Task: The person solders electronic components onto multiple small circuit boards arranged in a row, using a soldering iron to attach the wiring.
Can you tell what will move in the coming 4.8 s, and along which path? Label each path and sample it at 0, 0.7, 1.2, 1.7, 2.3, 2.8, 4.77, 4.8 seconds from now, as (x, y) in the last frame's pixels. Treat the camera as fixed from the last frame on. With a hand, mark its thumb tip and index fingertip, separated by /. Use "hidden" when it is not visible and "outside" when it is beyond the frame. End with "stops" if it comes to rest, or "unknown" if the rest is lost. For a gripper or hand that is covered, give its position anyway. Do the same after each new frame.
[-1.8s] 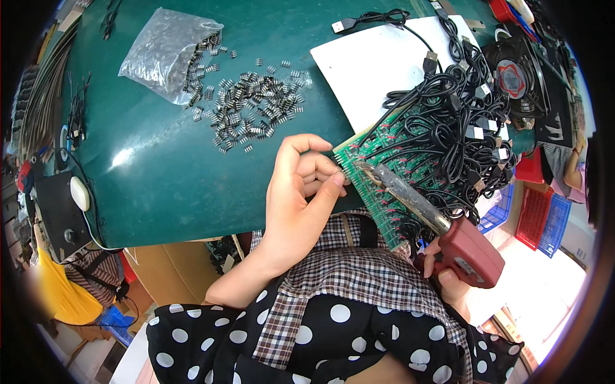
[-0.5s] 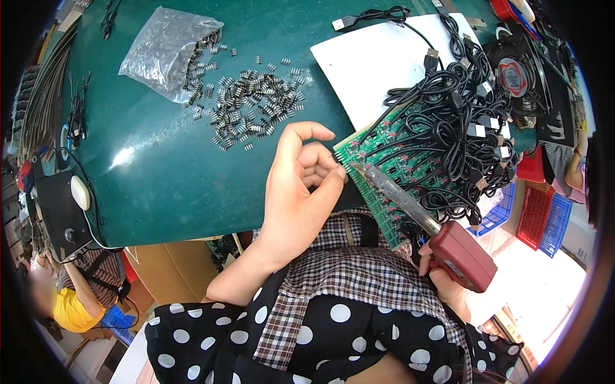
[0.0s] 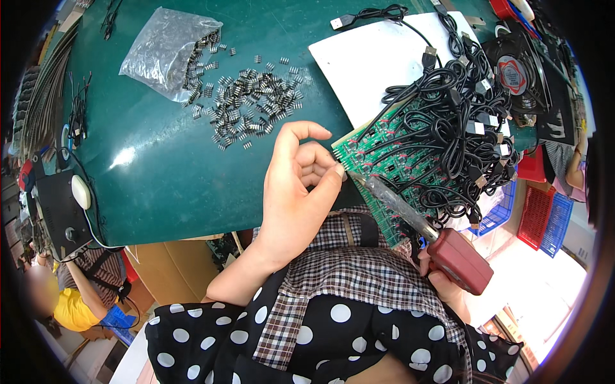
red soldering gun: (450, 253) (453, 252) (453, 249) (457, 249) (457, 253) (454, 251) (465, 245) (465, 244)
small pin connector: (247, 145) (252, 146) (264, 165) (319, 187) (348, 181) (348, 178) hidden hidden
left hand: (337, 169)/(324, 135) (251, 151)/(245, 144) (258, 170)/(259, 158) (312, 189)/(319, 176) (342, 186)/(338, 169) (342, 181)/(332, 159) (262, 145)/(253, 128) (262, 143)/(254, 126)
right hand: (420, 273)/(432, 244) (423, 275)/(430, 246) (421, 271)/(428, 247) (429, 273)/(431, 241) (421, 275)/(428, 255) (422, 275)/(426, 248) (442, 277)/(436, 239) (443, 276)/(436, 239)

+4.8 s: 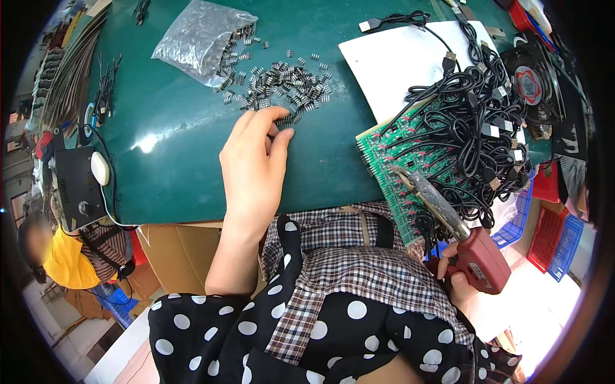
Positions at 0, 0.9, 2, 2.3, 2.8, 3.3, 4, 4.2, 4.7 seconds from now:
red soldering gun: (477, 252) (560, 205) (466, 263) (462, 263) (461, 266) (463, 270) (468, 273) (474, 271) (471, 268)
small pin connector: (287, 122) (278, 119) (375, 182) (376, 183) (376, 182) (377, 182) (378, 182) hidden hidden
left hand: (289, 135)/(282, 118) (267, 129)/(271, 120) (371, 184)/(361, 171) stops
right hand: (453, 284)/(449, 246) (547, 206)/(553, 201) (433, 285)/(438, 258) (431, 284)/(436, 263) (430, 292)/(436, 264) (435, 293)/(441, 262) (445, 293)/(441, 268) (451, 291)/(442, 272) (451, 292)/(440, 272)

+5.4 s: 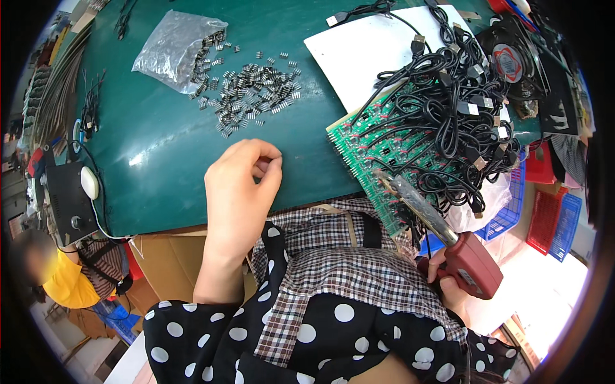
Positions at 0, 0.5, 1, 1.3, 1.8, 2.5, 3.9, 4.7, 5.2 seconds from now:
red soldering gun: (466, 258) (461, 262) (456, 260) (455, 258) (456, 263) (464, 269) (526, 266) (508, 259) (483, 265)
small pin connector: (281, 158) (353, 185) (357, 182) (357, 181) (357, 181) (358, 181) hidden hidden hidden
small pin connector: hidden hidden hidden hidden hidden hidden hidden (261, 119) (303, 169)
left hand: (278, 165)/(277, 157) (348, 189)/(341, 173) (353, 187)/(342, 169) (354, 187)/(341, 169) (353, 184)/(339, 169) (351, 185)/(341, 172) (467, 150)/(478, 124) (263, 133)/(255, 118) (294, 167)/(299, 161)
right hand: (438, 285)/(439, 254) (430, 283)/(434, 263) (427, 285)/(430, 261) (427, 286)/(431, 252) (424, 286)/(429, 256) (425, 292)/(430, 261) (510, 272)/(516, 247) (481, 278)/(496, 245) (458, 296)/(445, 256)

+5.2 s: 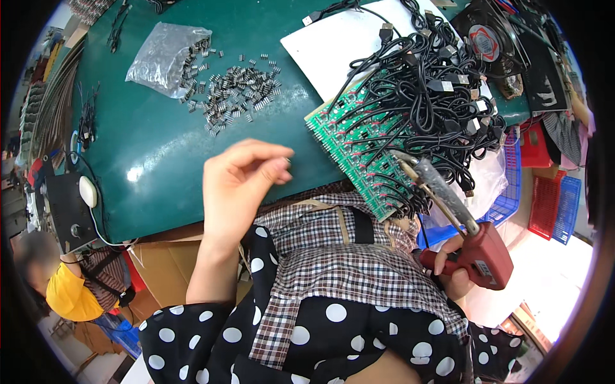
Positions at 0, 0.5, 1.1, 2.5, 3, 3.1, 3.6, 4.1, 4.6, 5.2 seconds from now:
red soldering gun: (482, 250) (469, 249) (459, 246) (453, 249) (456, 250) (456, 252) (454, 248) (452, 250) (454, 253) (459, 253)
small pin connector: (288, 161) (344, 181) (349, 180) stops
left hand: (279, 160)/(284, 154) (340, 183)/(328, 156) (345, 184)/(330, 155) (346, 183)/(332, 157) (346, 185)/(333, 156) (345, 184)/(332, 156) (345, 183)/(331, 156) (344, 182)/(330, 156) (345, 184)/(332, 156) (342, 183)/(327, 151)
right hand: (458, 283)/(441, 244) (447, 279)/(434, 244) (435, 278)/(434, 238) (421, 270)/(425, 252) (425, 272)/(428, 250) (422, 271)/(426, 254) (427, 276)/(426, 250) (423, 275)/(425, 253) (430, 278)/(429, 248) (427, 273)/(427, 254)

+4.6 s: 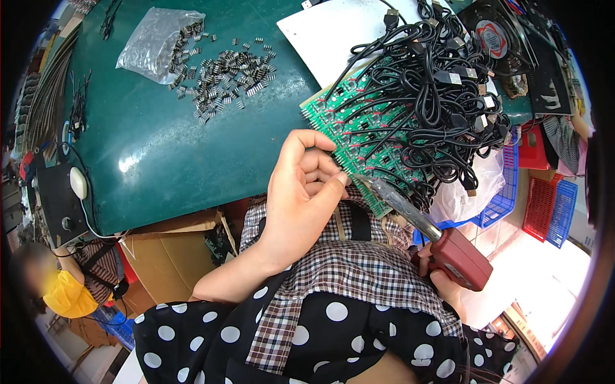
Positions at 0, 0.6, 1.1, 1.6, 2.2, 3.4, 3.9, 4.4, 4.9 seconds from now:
red soldering gun: (452, 252) (456, 252) (461, 251) (462, 250) (458, 253) (453, 255) (449, 256) (464, 252) (461, 254)
small pin connector: hidden (235, 106) (241, 103) (308, 173) (350, 184) (352, 182) (352, 181) hidden hidden
left hand: (342, 177)/(330, 147) (339, 176)/(324, 141) (240, 110)/(231, 100) (294, 172)/(298, 159) (344, 183)/(330, 174) (344, 183)/(332, 174) (344, 183)/(336, 171) (216, 138)/(199, 123) (196, 123)/(193, 118)
right hand: (426, 277)/(426, 246) (423, 271)/(425, 252) (439, 278)/(431, 242) (436, 277)/(434, 238) (434, 281)/(430, 248) (427, 281)/(426, 258) (426, 278)/(430, 251) (438, 279)/(431, 246) (438, 281)/(434, 245)

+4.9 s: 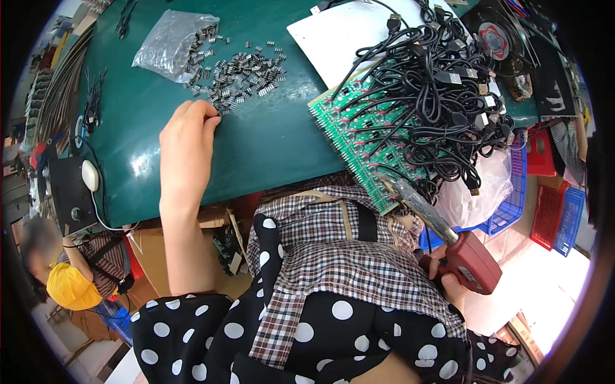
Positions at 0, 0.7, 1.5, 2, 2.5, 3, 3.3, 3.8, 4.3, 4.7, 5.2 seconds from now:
red soldering gun: (466, 256) (469, 256) (461, 259) (460, 257) (460, 260) (455, 264) (459, 259) (470, 251) (466, 259) (466, 261) (461, 263)
small pin connector: (219, 115) (314, 182) (363, 189) (363, 189) (362, 188) (363, 188) (359, 188) hidden hidden hidden hidden
small pin connector: hidden (210, 117) (210, 117) (210, 117) (210, 117) (210, 117) (210, 117) (210, 117) (263, 149) (369, 202) (370, 200)
left hand: (211, 120)/(207, 116) (297, 178)/(303, 163) (359, 191)/(345, 174) (358, 191)/(346, 175) (357, 189)/(345, 175) (357, 190)/(346, 175) (348, 192)/(338, 170) (210, 123)/(201, 115) (253, 149)/(254, 143) (362, 202)/(344, 198) (362, 201)/(344, 197)
right hand: (443, 283)/(440, 247) (448, 285)/(440, 250) (438, 283)/(435, 257) (437, 282)/(434, 258) (433, 286)/(433, 258) (426, 283)/(434, 258) (434, 282)/(433, 255) (449, 282)/(439, 248) (447, 283)/(443, 249) (448, 285)/(437, 261) (440, 288)/(438, 259)

